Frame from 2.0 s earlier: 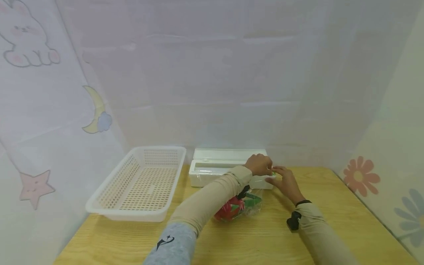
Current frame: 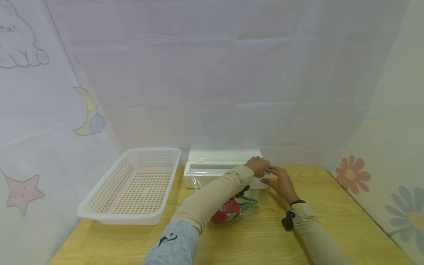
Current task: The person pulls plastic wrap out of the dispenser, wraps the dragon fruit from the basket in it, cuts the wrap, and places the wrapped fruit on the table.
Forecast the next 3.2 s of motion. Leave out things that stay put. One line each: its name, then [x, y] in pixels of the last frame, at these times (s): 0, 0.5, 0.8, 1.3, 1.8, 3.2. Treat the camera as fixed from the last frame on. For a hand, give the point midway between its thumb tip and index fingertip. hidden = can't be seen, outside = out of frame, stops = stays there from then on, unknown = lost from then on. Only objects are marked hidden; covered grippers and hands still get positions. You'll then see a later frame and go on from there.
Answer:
left hand: [270, 172] [270, 172] [269, 172] [267, 172] [258, 171] [245, 171]

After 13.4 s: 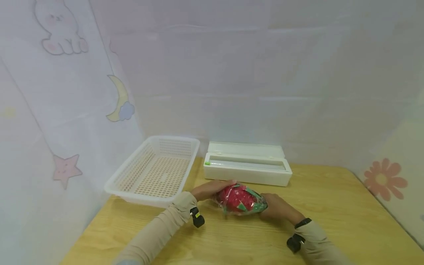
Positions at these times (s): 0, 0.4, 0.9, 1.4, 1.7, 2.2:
left hand: [240, 187] [238, 190] [240, 189] [241, 188] [230, 181] [231, 194]
right hand: [264, 211] [265, 210] [266, 212] [247, 197] [242, 197] [243, 197]

